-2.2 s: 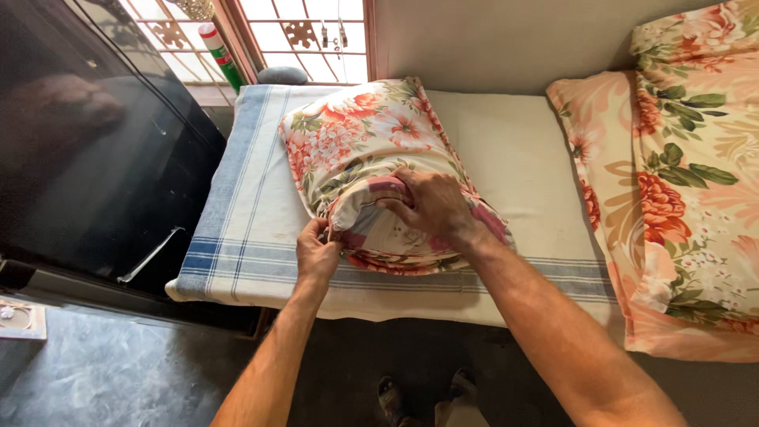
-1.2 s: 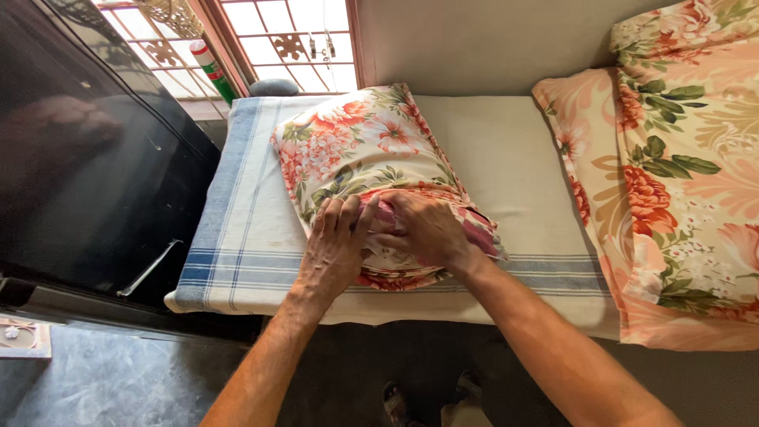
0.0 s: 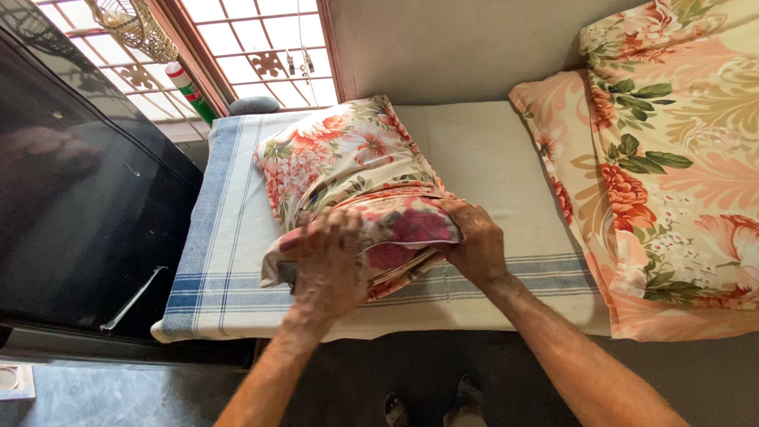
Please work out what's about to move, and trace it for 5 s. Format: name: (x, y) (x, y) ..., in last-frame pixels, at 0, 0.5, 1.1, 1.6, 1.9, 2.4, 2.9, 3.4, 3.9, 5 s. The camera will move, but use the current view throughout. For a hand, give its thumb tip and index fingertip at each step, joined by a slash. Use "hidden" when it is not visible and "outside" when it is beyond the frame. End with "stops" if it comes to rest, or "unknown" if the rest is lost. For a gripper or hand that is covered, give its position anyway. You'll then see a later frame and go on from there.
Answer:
patchwork pillow with roses: (377, 235) (356, 225) (354, 222) (359, 222) (360, 225) (363, 231) (378, 243) (388, 252) (374, 253) (376, 250)
left hand: (363, 261)/(353, 213) (420, 228)/(397, 180) (392, 231)/(395, 180) (398, 227)/(397, 184) (397, 228)/(400, 188) (406, 238)/(405, 192) (383, 278)/(370, 216) (333, 293)/(311, 246) (322, 275)/(295, 264) (349, 276)/(310, 241)
right hand: (423, 240)/(436, 201) (413, 227)/(431, 182) (432, 232)/(439, 183) (436, 212)/(441, 179) (435, 213)/(442, 178) (444, 229)/(447, 188) (448, 239)/(448, 191) (459, 239)/(461, 213) (437, 263)/(442, 210) (376, 270)/(372, 213)

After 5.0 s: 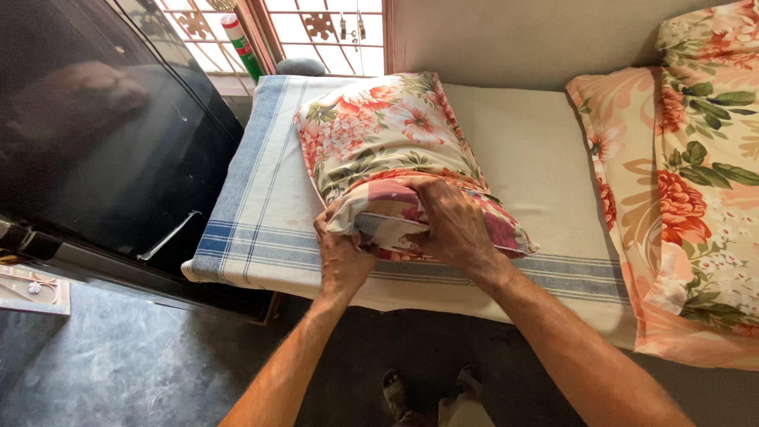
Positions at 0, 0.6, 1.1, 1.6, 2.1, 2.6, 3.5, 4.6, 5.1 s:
cream floral pillowcase: (385, 134) (386, 140) (387, 143) (387, 156) (392, 154) (392, 153) stops
patchwork pillow with roses: (409, 222) (418, 228) (419, 244) (412, 272) stops
left hand: (377, 244)/(345, 203) (361, 231)/(341, 213) (343, 227)/(340, 218) (334, 242)/(332, 235) (352, 243)/(340, 234) (374, 260)/(346, 229) (373, 269)/(347, 244) (380, 252)/(347, 234) (410, 248)/(372, 219)
right hand: (407, 241)/(411, 182) (427, 244)/(416, 206) (431, 264)/(416, 231) (407, 300)/(405, 261) (411, 265)/(401, 234) (404, 271)/(397, 223) (390, 258)/(394, 210) (398, 260)/(403, 221) (421, 261)/(427, 221)

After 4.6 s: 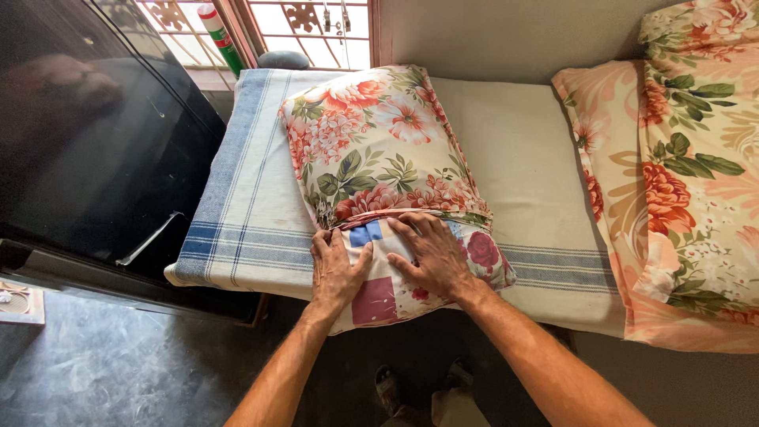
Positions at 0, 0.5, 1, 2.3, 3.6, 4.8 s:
cream floral pillowcase: (377, 148) (374, 146) (391, 147) (389, 149) (397, 143) (394, 140)
patchwork pillow with roses: (407, 273) (407, 270) (411, 268) (412, 263) (414, 258) (423, 257)
left hand: (370, 250)/(336, 233) (400, 245)/(360, 217) (457, 255)/(432, 215) (489, 281)/(472, 223) (481, 253)/(479, 237) (429, 230)/(401, 212)
right hand: (389, 259)/(392, 218) (412, 258)/(417, 218) (479, 228)/(471, 214) (493, 228)/(485, 208) (492, 220)/(484, 201) (456, 208)/(462, 208)

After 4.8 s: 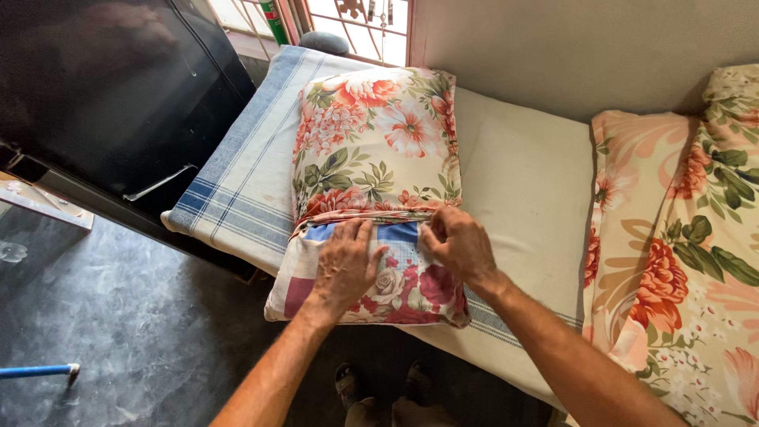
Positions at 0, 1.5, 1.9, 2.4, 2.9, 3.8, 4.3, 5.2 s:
cream floral pillowcase: (379, 145) (377, 138) (372, 137) (369, 138) (364, 136) (365, 136) (366, 135) (357, 131)
patchwork pillow with roses: (374, 273) (374, 267) (374, 264) (363, 269) (358, 269) (359, 268) (362, 267) (347, 268)
left hand: (386, 248)/(368, 220) (381, 245)/(358, 203) (352, 233)/(348, 209) (306, 229)/(318, 218) (297, 233)/(314, 215) (304, 227)/(305, 215) (309, 227)/(310, 225) (297, 210)/(313, 204)
right hand: (426, 232)/(435, 233) (405, 240)/(417, 203) (402, 240)/(415, 205) (381, 231)/(396, 206) (334, 229)/(338, 209) (309, 230)/(315, 215) (309, 234)/(320, 218) (329, 230)/(292, 210)

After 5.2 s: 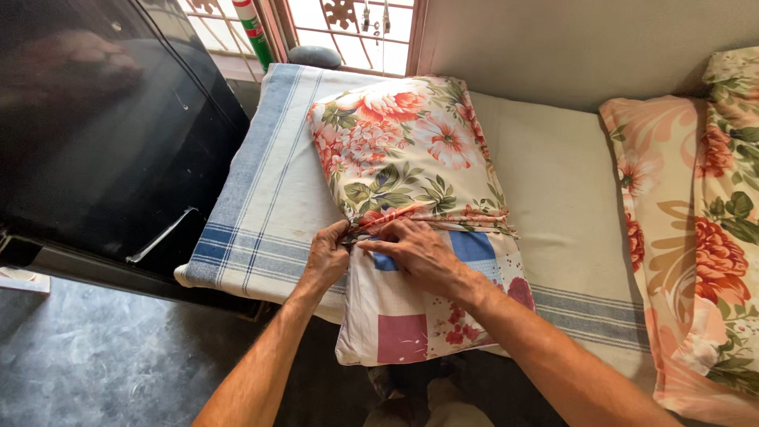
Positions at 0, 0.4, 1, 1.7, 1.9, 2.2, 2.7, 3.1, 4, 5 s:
left hand: (346, 243)/(362, 234) (343, 248)/(357, 237) (349, 264)/(353, 238) (340, 234)/(346, 221) (343, 225)/(344, 215) (341, 222)/(340, 216) (356, 236)/(342, 220) (391, 237)/(344, 216) (390, 242)/(345, 217) (485, 259)/(485, 230)
right hand: (397, 260)/(358, 246) (380, 257)/(355, 256) (369, 262)/(363, 254) (378, 260)/(376, 249) (376, 260)/(375, 251) (371, 268)/(367, 258) (378, 246)/(373, 240) (407, 245)/(403, 234) (479, 234)/(470, 218) (504, 227)/(490, 212)

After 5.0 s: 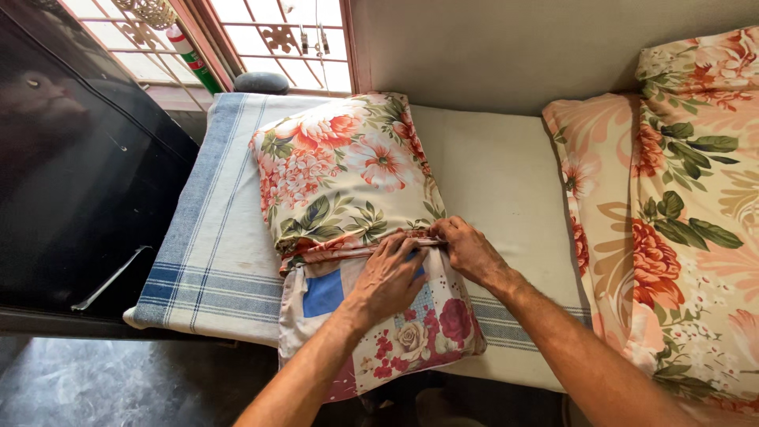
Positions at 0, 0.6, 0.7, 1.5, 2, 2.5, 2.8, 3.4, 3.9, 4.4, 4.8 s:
patchwork pillow with roses: (379, 323) (382, 322) (381, 322) (382, 321) (384, 318) (385, 316) (388, 315) (388, 304) stops
left hand: (426, 279)/(425, 248) (444, 262)/(448, 251) (441, 258)/(446, 253) (437, 259)/(437, 253) (434, 269)/(435, 262) (436, 267)/(437, 268) (422, 265)/(435, 249) (386, 231)/(403, 219) (379, 212)/(385, 209) (356, 213)/(377, 205) (359, 221)/(368, 206)
right hand: (449, 241)/(434, 227) (459, 249)/(446, 228) (459, 249)/(451, 228) (449, 241)/(444, 225) (445, 225)/(442, 211) (445, 220)/(438, 199) (444, 225)/(441, 207) (424, 234)/(419, 214) (417, 213)/(419, 208) stops

